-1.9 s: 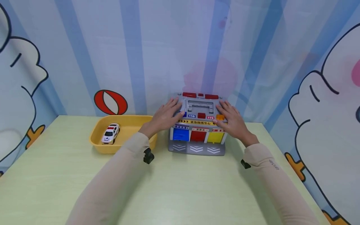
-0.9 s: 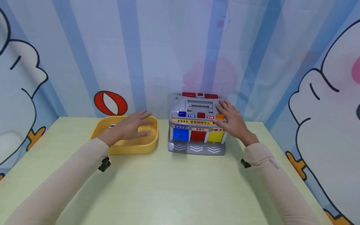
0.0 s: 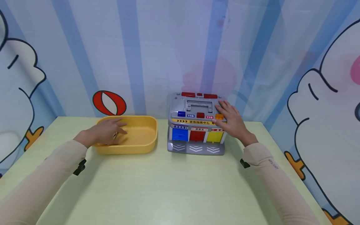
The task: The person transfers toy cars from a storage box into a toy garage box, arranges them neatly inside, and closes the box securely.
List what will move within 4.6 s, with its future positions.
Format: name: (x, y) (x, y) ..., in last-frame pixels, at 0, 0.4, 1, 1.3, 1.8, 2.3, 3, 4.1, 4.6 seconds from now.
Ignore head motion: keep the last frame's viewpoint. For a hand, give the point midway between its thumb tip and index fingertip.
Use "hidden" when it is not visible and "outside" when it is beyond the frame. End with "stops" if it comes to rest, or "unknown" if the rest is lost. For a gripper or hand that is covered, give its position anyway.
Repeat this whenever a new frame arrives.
white toy police car: (112, 135) (111, 136) (111, 136) (112, 136) (112, 136) (113, 136) (114, 137) (114, 128) (125, 124)
left hand: (128, 136) (123, 136) (122, 137) (122, 138) (123, 139) (125, 139) (126, 140) (125, 135) (134, 131)

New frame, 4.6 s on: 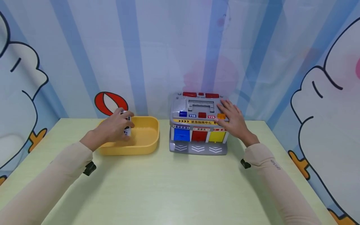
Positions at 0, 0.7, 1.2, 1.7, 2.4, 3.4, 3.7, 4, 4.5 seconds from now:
white toy police car: (127, 126) (138, 131) (149, 141) (160, 151) (173, 154) (183, 151) stops
left hand: (136, 132) (147, 139) (156, 150) (166, 159) (179, 160) (187, 153) (188, 151) (189, 148) (188, 148)

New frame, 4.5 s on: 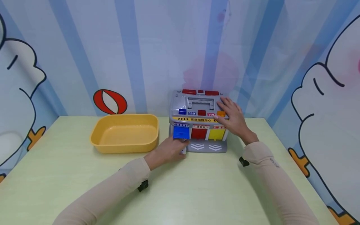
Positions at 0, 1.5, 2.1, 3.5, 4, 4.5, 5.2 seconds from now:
left hand: (188, 146) (180, 151) (179, 159) (181, 151) (182, 148) (182, 146) (191, 157)

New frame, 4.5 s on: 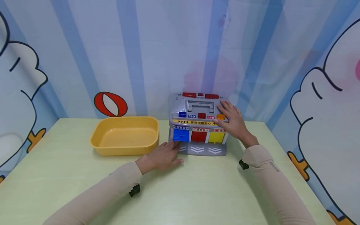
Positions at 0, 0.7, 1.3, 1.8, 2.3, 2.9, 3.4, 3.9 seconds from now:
left hand: (182, 149) (191, 159) (187, 152) (186, 154) (187, 152) stops

